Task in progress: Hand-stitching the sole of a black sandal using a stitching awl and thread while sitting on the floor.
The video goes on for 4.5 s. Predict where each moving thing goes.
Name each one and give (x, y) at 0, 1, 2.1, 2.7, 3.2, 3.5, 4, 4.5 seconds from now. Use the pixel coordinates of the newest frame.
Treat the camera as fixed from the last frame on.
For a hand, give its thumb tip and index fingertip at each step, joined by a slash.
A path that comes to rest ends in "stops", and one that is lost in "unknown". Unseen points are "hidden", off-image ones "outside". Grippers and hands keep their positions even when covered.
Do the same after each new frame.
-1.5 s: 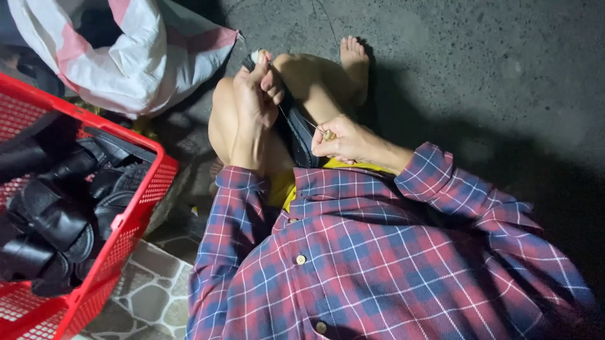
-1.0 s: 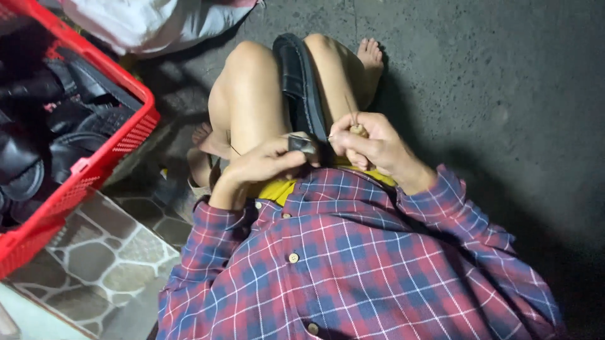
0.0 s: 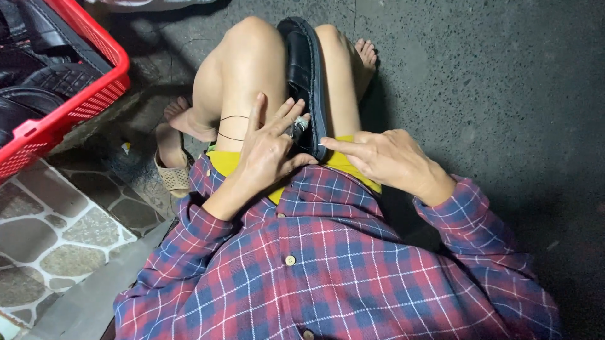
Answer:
wooden-handled stitching awl: hidden hidden hidden (371, 179) (341, 178) (328, 171) (334, 162) (339, 154)
black stitching thread: (233, 117) (237, 118) (236, 147) (232, 139) (230, 150) (231, 150) (368, 136) (335, 110)
left hand: (316, 162)/(308, 121) (314, 156)/(303, 130) (301, 167)/(294, 156) (291, 161)/(281, 154) (303, 169)/(295, 170) (299, 159)/(295, 164) (291, 157)/(289, 159) (287, 162)/(285, 165)
right hand: (350, 150)/(325, 143) (333, 150)/(318, 146) (333, 166)/(318, 158) (361, 183)/(346, 164) (317, 178)/(319, 177) (321, 175)/(318, 166) (408, 132)/(399, 124) (322, 156)/(327, 152)

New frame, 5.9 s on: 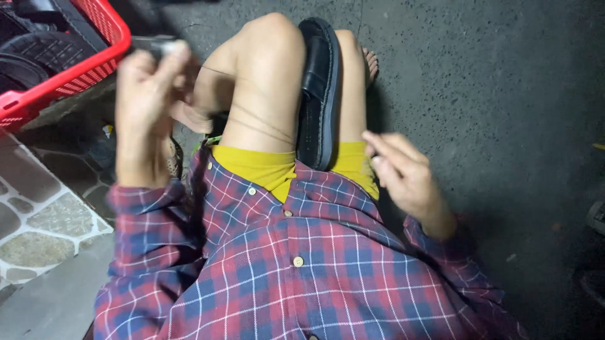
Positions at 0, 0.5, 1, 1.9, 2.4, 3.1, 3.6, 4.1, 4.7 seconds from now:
black stitching thread: (255, 121) (240, 120) stops
left hand: (186, 46)/(187, 56) (316, 172)/(317, 120) (319, 170)/(317, 126) (322, 171)/(321, 126) (321, 169)/(320, 128) (322, 171)/(326, 122) (323, 170)/(325, 122) (324, 170)/(324, 126) (323, 164)/(307, 144)
right hand: (376, 158)/(366, 138) (354, 164)/(329, 148) (360, 159)/(330, 147) (361, 163)/(332, 151) (361, 163)/(332, 151) (360, 165)/(332, 149) (361, 163)/(332, 149) (360, 171)/(332, 153) (341, 161)/(327, 153)

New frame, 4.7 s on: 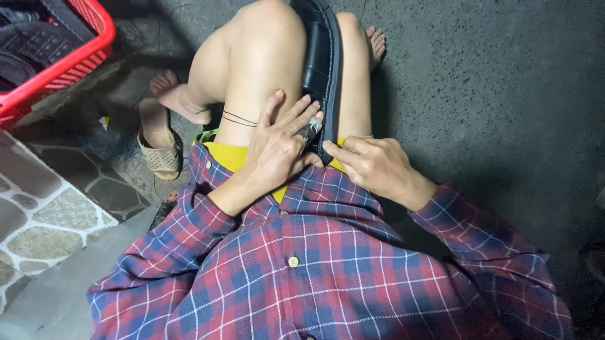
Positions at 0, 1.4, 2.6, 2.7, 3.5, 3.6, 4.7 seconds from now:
black leather sandal: (322, 77) (323, 92) stops
wooden-handled stitching awl: hidden hidden (367, 173) (366, 179) (330, 176) (326, 177) (354, 167)
black stitching thread: (239, 119) (246, 132) (245, 136) (246, 137) (238, 137) (239, 137) (226, 128)
left hand: (323, 162)/(306, 141) (308, 177)/(307, 153) (307, 176)/(302, 168) (311, 173)/(301, 169) (304, 169)/(304, 166) (305, 168)/(304, 166) (284, 152)/(288, 152)
right hand: (342, 159)/(327, 150) (345, 172)/(329, 164) (341, 171)/(342, 166) (335, 176)/(337, 172) (339, 183)/(333, 177) (337, 183)/(329, 178) (334, 178)/(330, 175)

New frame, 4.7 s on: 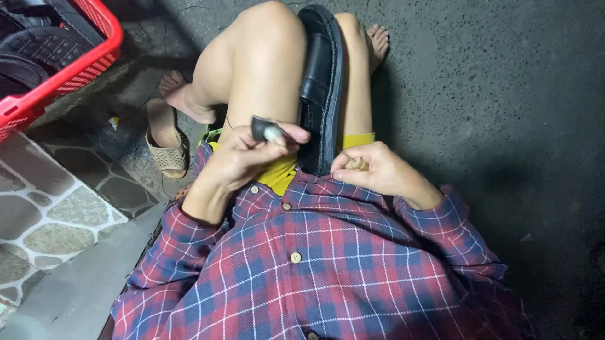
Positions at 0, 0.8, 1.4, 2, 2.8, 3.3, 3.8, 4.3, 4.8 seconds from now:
wooden-handled stitching awl: (355, 164) (355, 147) hidden hidden hidden hidden hidden hidden hidden
black stitching thread: (230, 127) (230, 90) (271, 134) (239, 123) (243, 124) (243, 123) (233, 131) (243, 135) (243, 134)
left hand: (286, 150)/(290, 149) (334, 34)/(335, 47) (250, 105)/(262, 112) (318, 171)/(301, 149) (327, 170)/(319, 136) (327, 169)/(318, 133) (304, 177)/(295, 178) (313, 161)/(311, 158) (312, 163)/(313, 143)
right hand: (335, 175)/(331, 172) (332, 155)/(333, 160) (355, 154)/(338, 126) (359, 163)/(333, 149) (356, 168)/(336, 154) (347, 163)/(330, 153) (353, 175)/(338, 167) (351, 171)/(334, 162) (351, 167)/(336, 161)

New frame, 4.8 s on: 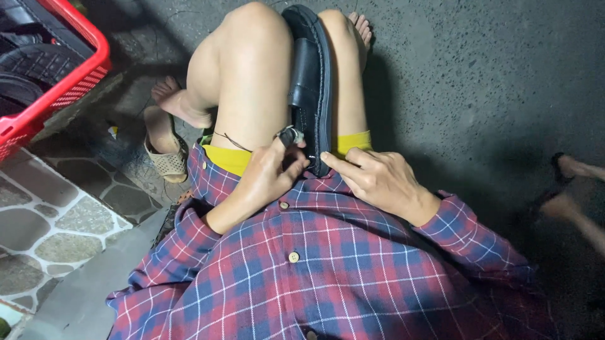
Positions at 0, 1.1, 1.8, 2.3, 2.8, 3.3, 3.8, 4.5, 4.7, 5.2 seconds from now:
black leather sandal: (310, 89) (311, 87) (309, 93) (309, 97) (308, 95) (305, 98) (296, 97) (296, 90) (295, 88) (289, 89)
wooden-handled stitching awl: hidden (348, 167) (338, 170) hidden hidden hidden (315, 141) (326, 135) (324, 137) hidden
black stitching thread: (233, 141) (233, 137) (231, 141) (236, 144) (231, 141) (227, 145) (232, 141) (238, 132) (240, 130) (232, 126)
left hand: (304, 165)/(304, 145) (309, 158)/(300, 158) (291, 166)/(284, 163) (307, 170)/(294, 170) (305, 170)/(292, 168) (304, 162)/(305, 164) (34, 125)/(15, 141) (295, 171)/(265, 172) (294, 172)/(266, 171) (276, 164)/(257, 166)
right hand: (343, 168)/(328, 162) (360, 172)/(344, 171) (343, 168)/(337, 166) (331, 188)/(326, 192) (445, 251)/(476, 227) (332, 164)/(331, 151) (292, 149)/(292, 140) (300, 139)/(307, 119) (301, 141)/(305, 120) (301, 158)/(276, 137)

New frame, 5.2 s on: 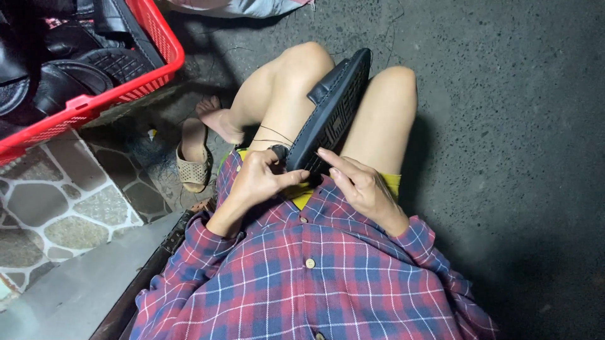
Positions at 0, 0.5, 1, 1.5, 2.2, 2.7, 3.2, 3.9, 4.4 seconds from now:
wooden-handled stitching awl: hidden hidden hidden hidden hidden (335, 159) (350, 166) (344, 171) (344, 173)
black stitching thread: (272, 136) (273, 134) (273, 136) (271, 135) (270, 133) (271, 136) (296, 152) (302, 159) (302, 157)
left hand: (303, 176)/(286, 175) (299, 175)/(289, 171) (307, 183)/(286, 179) (310, 180)/(286, 178) (310, 181)/(288, 178) (313, 180)/(286, 178) (289, 163)/(289, 149) (300, 170)/(298, 170) (301, 166)/(295, 156)
right hand: (331, 168)/(314, 146) (328, 166)/(307, 147) (339, 170)/(318, 154) (318, 158)/(305, 151) (313, 156)/(306, 149) (314, 156)/(315, 149) (327, 163)/(329, 152) (325, 167)/(326, 158) (327, 168)/(326, 162)

